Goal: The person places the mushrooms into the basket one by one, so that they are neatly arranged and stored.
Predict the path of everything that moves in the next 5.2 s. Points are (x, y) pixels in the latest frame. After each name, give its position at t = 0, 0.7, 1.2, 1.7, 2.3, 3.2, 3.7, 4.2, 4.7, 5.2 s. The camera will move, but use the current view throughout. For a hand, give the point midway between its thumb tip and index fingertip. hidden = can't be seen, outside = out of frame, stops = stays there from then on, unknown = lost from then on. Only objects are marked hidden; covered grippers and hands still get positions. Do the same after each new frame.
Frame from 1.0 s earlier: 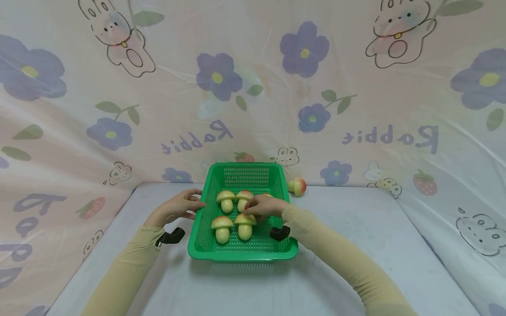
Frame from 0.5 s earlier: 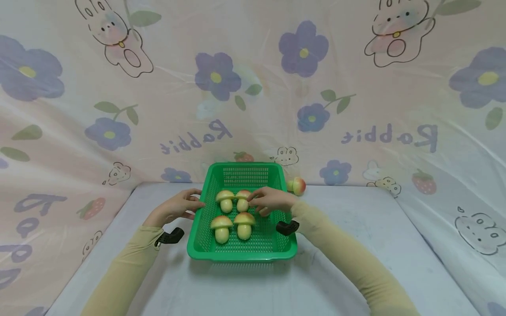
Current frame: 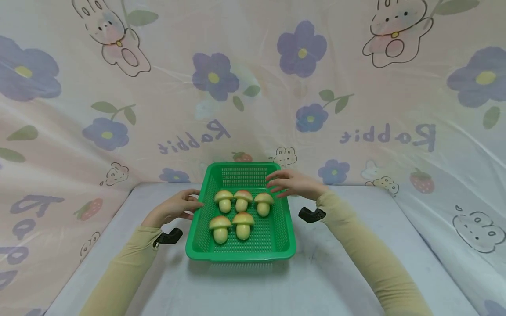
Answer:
yellow toy mushroom with reddish cap: (296, 186) (296, 186) (296, 186) (296, 186) (296, 186) (295, 185) (295, 184) (294, 185) (299, 191) (308, 198)
right hand: (270, 182) (307, 180) (316, 191) (316, 192) (309, 189) (301, 185) (300, 184) (299, 184) (304, 188) (313, 196)

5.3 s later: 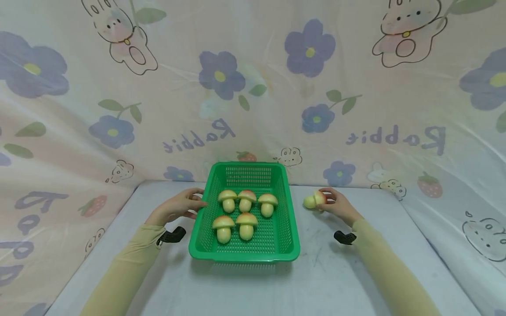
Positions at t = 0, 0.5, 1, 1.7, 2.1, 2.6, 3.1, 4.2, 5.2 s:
yellow toy mushroom with reddish cap: (315, 200) (321, 201) (321, 199) (300, 201) (280, 209) (268, 220) (266, 222) (268, 226) (269, 230)
right hand: (321, 199) (326, 200) (325, 198) (303, 199) (283, 208) (269, 219) (267, 220) (268, 224) (269, 225)

